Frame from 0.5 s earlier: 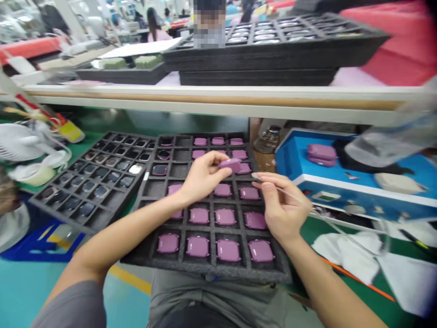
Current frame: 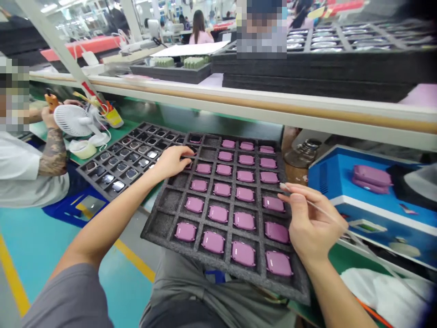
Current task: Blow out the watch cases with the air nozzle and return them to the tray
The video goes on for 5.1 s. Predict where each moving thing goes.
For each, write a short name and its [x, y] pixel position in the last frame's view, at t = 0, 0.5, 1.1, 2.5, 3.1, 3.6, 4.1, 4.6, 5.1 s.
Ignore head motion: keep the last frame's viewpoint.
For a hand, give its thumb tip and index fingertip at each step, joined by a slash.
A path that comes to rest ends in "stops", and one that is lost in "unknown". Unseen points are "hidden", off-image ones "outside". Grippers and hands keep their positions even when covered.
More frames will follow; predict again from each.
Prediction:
purple watch case: [186, 162] [238, 166] [271, 173] [277, 174] [281, 173] stops
air nozzle with clear hose: [290, 190] [291, 188] [291, 185] [292, 184] [294, 182] stops
left hand: [193, 166]/[198, 162] [234, 166]/[236, 159] [275, 181]/[267, 168] [279, 187]/[267, 174] stops

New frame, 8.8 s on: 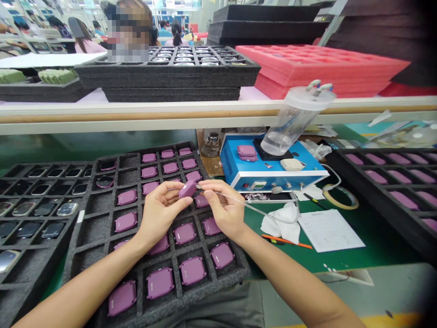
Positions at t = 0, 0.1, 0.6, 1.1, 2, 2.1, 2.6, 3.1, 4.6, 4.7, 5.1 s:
purple watch case: [188, 189] [189, 188] [154, 176] [128, 180] stops
purple watch case: [104, 182] [104, 182] [104, 182] [131, 183] [193, 185] stops
air nozzle with clear hose: [205, 188] [206, 187] [205, 195] [199, 201] [208, 188] stops
left hand: [196, 200]/[185, 189] [196, 200]/[185, 188] [150, 183]/[152, 172] [114, 196]/[120, 187] [198, 191]/[194, 184] stops
right hand: [207, 193]/[200, 190] [207, 192]/[200, 189] [207, 199]/[203, 197] [202, 206]/[202, 199] [210, 193]/[205, 191] stops

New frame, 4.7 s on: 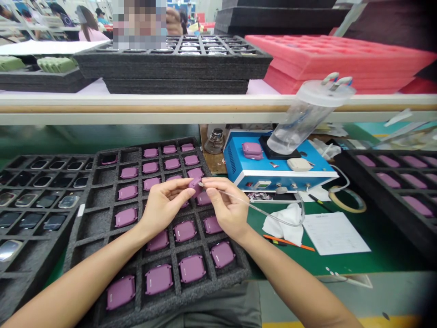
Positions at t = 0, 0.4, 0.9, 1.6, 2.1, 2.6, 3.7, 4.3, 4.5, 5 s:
purple watch case: [195, 184] [195, 184] [196, 184] [195, 184] [196, 184] [196, 184] [192, 187] [133, 163] [131, 160] [131, 160]
purple watch case: [109, 159] [109, 159] [109, 159] [109, 159] [109, 159] [109, 159] [109, 159] [131, 165] [139, 167] [155, 171]
left hand: [199, 191]/[196, 181] [200, 191]/[195, 182] [200, 191]/[196, 182] [199, 190]/[196, 181] [199, 190]/[196, 181] [200, 191]/[196, 181] [197, 192]/[197, 184] [129, 159]/[136, 155] [117, 165]/[122, 158] [153, 169]/[155, 162]

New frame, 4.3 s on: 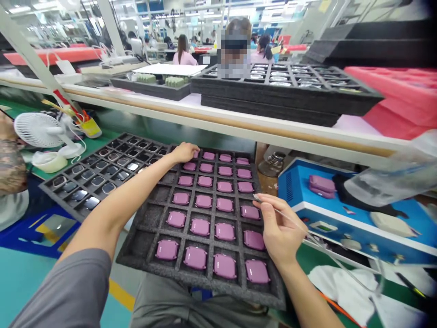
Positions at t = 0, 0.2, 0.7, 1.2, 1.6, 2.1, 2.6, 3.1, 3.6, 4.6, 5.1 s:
purple watch case: [211, 154] [215, 157] [224, 165] [266, 187] [263, 188] [261, 187] [259, 188] [260, 188] [265, 186] [245, 195] [247, 195]
left hand: [195, 150]/[199, 148] [184, 152]/[188, 147] [218, 163]/[218, 159] [259, 198]/[253, 188] [259, 199]/[255, 188] [259, 200]/[256, 189] [258, 199]/[256, 189] [259, 199]/[256, 188] [260, 197]/[254, 185] [256, 208]/[254, 194] [256, 206]/[255, 194]

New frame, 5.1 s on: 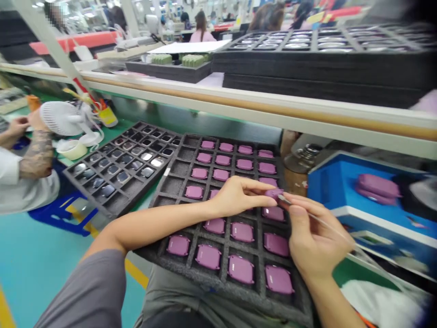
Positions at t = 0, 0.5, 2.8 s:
purple watch case: [274, 194] [288, 185] [115, 242]
air nozzle with clear hose: [289, 201] [296, 193] hidden
black foam tray of purple cases: [217, 206] [217, 206] [193, 203]
left hand: [283, 207]/[280, 191] [287, 197]/[281, 182] [112, 209]/[131, 184]
right hand: [292, 206]/[287, 204] [298, 197]/[291, 194] [254, 224]/[254, 212]

